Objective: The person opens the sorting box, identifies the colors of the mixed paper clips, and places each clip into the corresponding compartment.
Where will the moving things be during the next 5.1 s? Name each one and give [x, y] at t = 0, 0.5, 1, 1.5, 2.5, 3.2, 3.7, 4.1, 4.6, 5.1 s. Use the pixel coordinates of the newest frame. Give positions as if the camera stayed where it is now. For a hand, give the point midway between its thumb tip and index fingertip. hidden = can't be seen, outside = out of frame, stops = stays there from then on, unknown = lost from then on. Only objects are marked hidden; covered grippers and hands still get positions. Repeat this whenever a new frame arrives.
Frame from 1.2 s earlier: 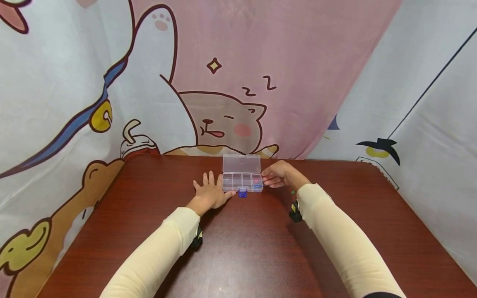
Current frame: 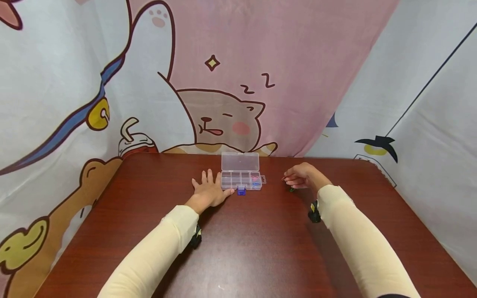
pink paper clip: hidden [297, 182] [296, 183] [295, 182] [273, 172] [257, 173] [256, 176] [255, 177] hidden hidden
right hand: [291, 175] [300, 180] [300, 183] [301, 184] [282, 175] [264, 173] [265, 173] [269, 174] [281, 173] [288, 177]

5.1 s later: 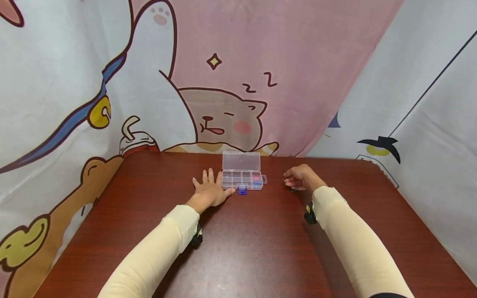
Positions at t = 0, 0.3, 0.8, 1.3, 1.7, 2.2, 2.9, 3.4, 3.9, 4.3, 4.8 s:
pink paper clip: [285, 178] [285, 178] [285, 178] [285, 177] [285, 177] [274, 169] [259, 170] [257, 173] [257, 176] hidden hidden
right hand: [290, 177] [290, 179] [292, 179] [292, 179] [292, 180] [281, 172] [265, 170] [264, 170] [266, 171] [268, 171] [281, 169]

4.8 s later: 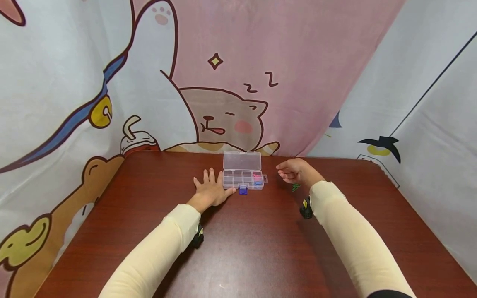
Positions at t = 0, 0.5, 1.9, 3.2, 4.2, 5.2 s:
blue paper clip: hidden hidden [296, 178] [292, 177] [258, 178] [258, 181]
right hand: [282, 169] [299, 174] [300, 184] [299, 180] [264, 175] [263, 175]

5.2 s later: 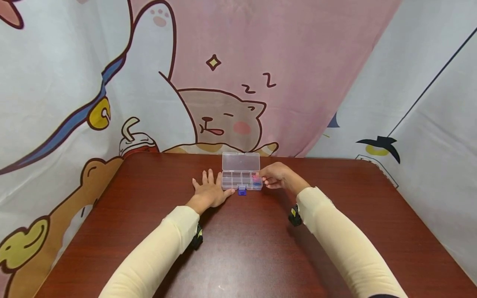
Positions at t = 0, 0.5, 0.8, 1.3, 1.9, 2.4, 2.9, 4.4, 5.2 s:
green paper clip: [294, 187] [294, 187] [294, 187] [294, 187] [294, 187] [295, 187] [294, 186] [269, 178] [250, 179]
right hand: [262, 176] [268, 175] [278, 175] [291, 178] [301, 184] [300, 187] [301, 188] [277, 179] [256, 178]

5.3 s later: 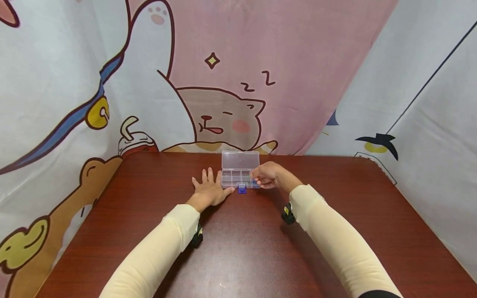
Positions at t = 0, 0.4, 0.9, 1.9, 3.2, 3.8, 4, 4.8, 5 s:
green paper clip: [292, 188] [292, 188] [292, 188] [292, 188] [292, 188] [290, 186] [286, 181] [265, 170] [261, 170]
right hand: [255, 176] [257, 176] [258, 176] [293, 178] [296, 188] [298, 186] [295, 182] [272, 170] [268, 169]

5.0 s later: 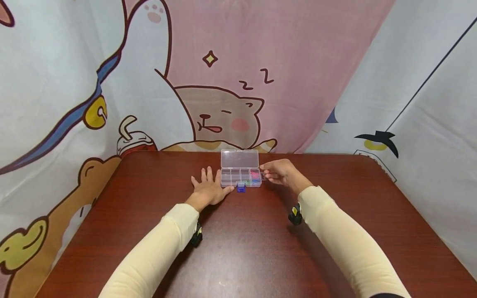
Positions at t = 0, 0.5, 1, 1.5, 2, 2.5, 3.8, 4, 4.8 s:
green paper clip: [260, 169] [247, 175] [247, 182] [247, 182] [247, 182] [247, 182] hidden hidden hidden
blue paper clip: [291, 174] [291, 174] [291, 174] [291, 174] [291, 174] [291, 174] [290, 175] [287, 175] [259, 177]
right hand: [267, 168] [254, 173] [254, 171] [272, 165] [289, 164] [296, 170] [295, 177] [293, 175] [267, 174]

